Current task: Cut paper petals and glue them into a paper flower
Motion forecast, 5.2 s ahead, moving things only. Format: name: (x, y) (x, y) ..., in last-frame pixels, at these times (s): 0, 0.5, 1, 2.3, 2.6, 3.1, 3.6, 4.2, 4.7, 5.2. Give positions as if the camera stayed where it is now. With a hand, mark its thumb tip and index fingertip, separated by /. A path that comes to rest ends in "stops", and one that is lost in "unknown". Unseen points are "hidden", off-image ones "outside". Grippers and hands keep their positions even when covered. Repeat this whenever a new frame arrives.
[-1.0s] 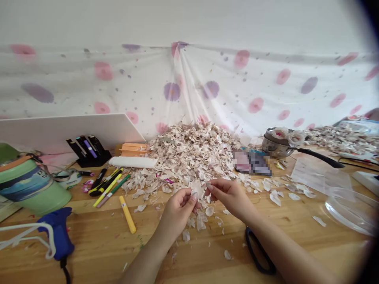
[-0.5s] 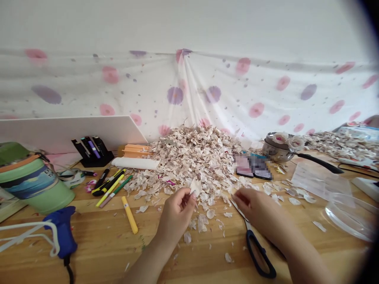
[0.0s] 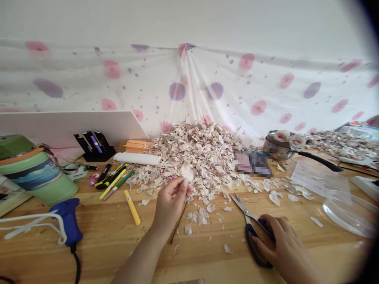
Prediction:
dark blue-handled scissors: (252, 225) (272, 225) (234, 228) (246, 223) (252, 223) (250, 218) (260, 226) (263, 239) stops
white papery petal: (187, 172) (151, 163) (195, 184) (221, 218) (224, 218) (226, 217) (217, 210) (220, 213) stops
left hand: (188, 182)/(190, 183) (154, 171)/(157, 173) (191, 195)/(194, 203) (217, 224)/(214, 236) (219, 222)/(217, 233) (225, 220)/(219, 222) (215, 205)/(209, 211) (220, 210)/(211, 214) stops
right hand: (258, 233)/(260, 217) (278, 225)/(268, 215) (249, 269)/(217, 218) (228, 221)/(232, 204) (229, 221)/(233, 203) (226, 215)/(232, 203) (247, 236)/(241, 215) (253, 250)/(243, 239) (253, 251)/(243, 238) (254, 253)/(242, 241)

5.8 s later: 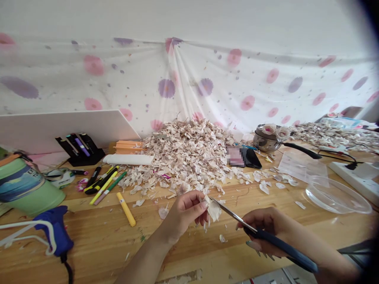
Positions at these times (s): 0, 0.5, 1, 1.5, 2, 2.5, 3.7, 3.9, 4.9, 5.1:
dark blue-handled scissors: (252, 230) (257, 226) (224, 221) (232, 206) (233, 204) hidden (228, 233) (229, 233) (235, 237) (243, 240)
white papery petal: (214, 210) (211, 209) (218, 242) (220, 211) (209, 201) (190, 188) (201, 201) stops
left hand: (211, 202)/(206, 212) (209, 202)/(205, 212) (228, 233)/(217, 236) (227, 217)/(222, 227) (208, 202)/(207, 220) (188, 192)/(190, 209) (201, 199)/(199, 218) (202, 199)/(199, 217) (200, 204)/(200, 219) (199, 207)/(197, 222)
right hand: (245, 244)/(237, 232) (246, 237)/(242, 229) (219, 237)/(217, 209) (222, 211)/(229, 193) (221, 203)/(226, 191) unknown

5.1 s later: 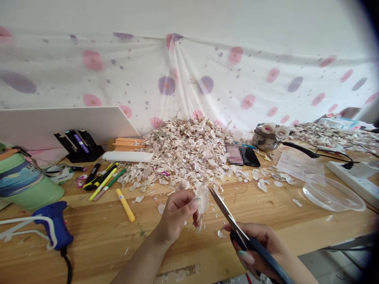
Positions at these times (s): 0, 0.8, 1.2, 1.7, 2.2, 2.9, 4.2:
dark blue-handled scissors: (241, 235) (307, 236) (250, 233) (261, 227) (222, 239) (225, 236) (240, 248)
white papery petal: (202, 199) (217, 234) (216, 245) (210, 201) (198, 191) (206, 200) (208, 215)
left hand: (198, 203)/(197, 218) (219, 235)/(205, 241) (221, 236)/(210, 242) (210, 202)/(208, 208) (193, 195)/(196, 202) (205, 203)/(204, 210) (207, 216)/(207, 219)
right hand: (242, 254)/(223, 234) (268, 231)/(275, 219) (226, 229)/(234, 216) (248, 224)/(235, 210) (227, 274)/(205, 223) (231, 259)/(206, 226) (251, 281)/(221, 251)

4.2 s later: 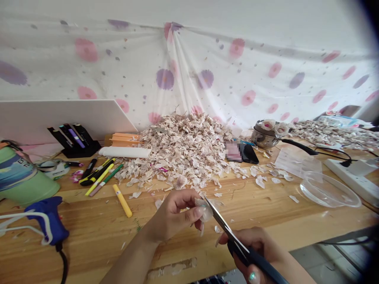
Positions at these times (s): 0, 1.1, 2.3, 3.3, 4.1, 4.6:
dark blue-handled scissors: (237, 244) (240, 246) (253, 257) (246, 205) (242, 212) (242, 212)
white papery petal: (205, 211) (205, 213) (208, 232) (198, 179) (209, 194) (270, 167)
left hand: (204, 211)/(204, 215) (206, 214)/(201, 219) (213, 233)/(205, 241) (196, 187)/(200, 199) (209, 195)/(209, 210) (204, 191)/(203, 201)
right hand: (247, 276)/(218, 246) (248, 276)/(221, 255) outside (253, 208)/(249, 195) (212, 186)/(215, 197) (267, 168)/(268, 177)

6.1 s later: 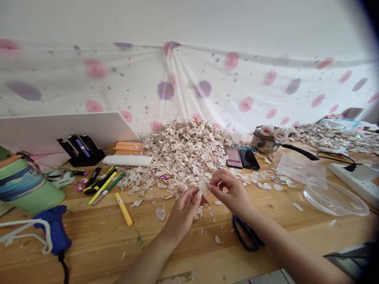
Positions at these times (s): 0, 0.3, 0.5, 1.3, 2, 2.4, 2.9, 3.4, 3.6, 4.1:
rounded white papery petal: (204, 186) (195, 188) (203, 197) (209, 180) (206, 182) (205, 187) (205, 196) stops
paper flower on a twig stem: (182, 189) (182, 189) (182, 189) (180, 191) (179, 175) (191, 181) (200, 192) stops
left hand: (202, 192)/(205, 193) (195, 190)/(200, 203) (200, 197)/(201, 215) (179, 196)/(175, 196) (185, 183)/(177, 177) (199, 190)/(194, 191) (204, 200)/(200, 204) (207, 202)/(201, 210) (204, 199)/(200, 205) (205, 198)/(203, 209)
right hand: (208, 184)/(211, 189) (208, 181)/(200, 174) (210, 197)/(202, 188) (211, 181)/(213, 183) (210, 182)/(212, 185) (208, 185)/(211, 189) (206, 191)/(210, 194) (204, 192)/(209, 195) (205, 191)/(209, 194) (206, 189)/(208, 191)

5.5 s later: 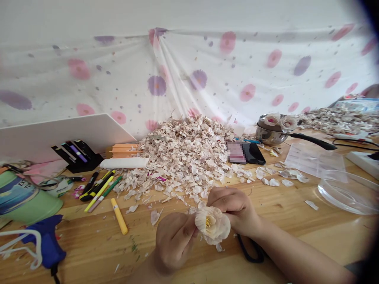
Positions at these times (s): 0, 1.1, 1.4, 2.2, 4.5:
rounded white papery petal: (223, 226) (219, 222) (213, 201) (200, 185) hidden
paper flower on a twig stem: (209, 223) (206, 212) (204, 197) (196, 187) hidden
blue hot glue gun: (46, 239) (46, 239) (46, 239) (46, 239) (130, 170)
left hand: (197, 225)/(206, 225) (203, 222)/(208, 234) (204, 210)/(206, 234) (198, 196)/(204, 203) unknown
right hand: (213, 222)/(208, 227) (204, 218)/(209, 194) (206, 210)/(209, 176) (205, 181)/(209, 184) (120, 170)/(124, 175)

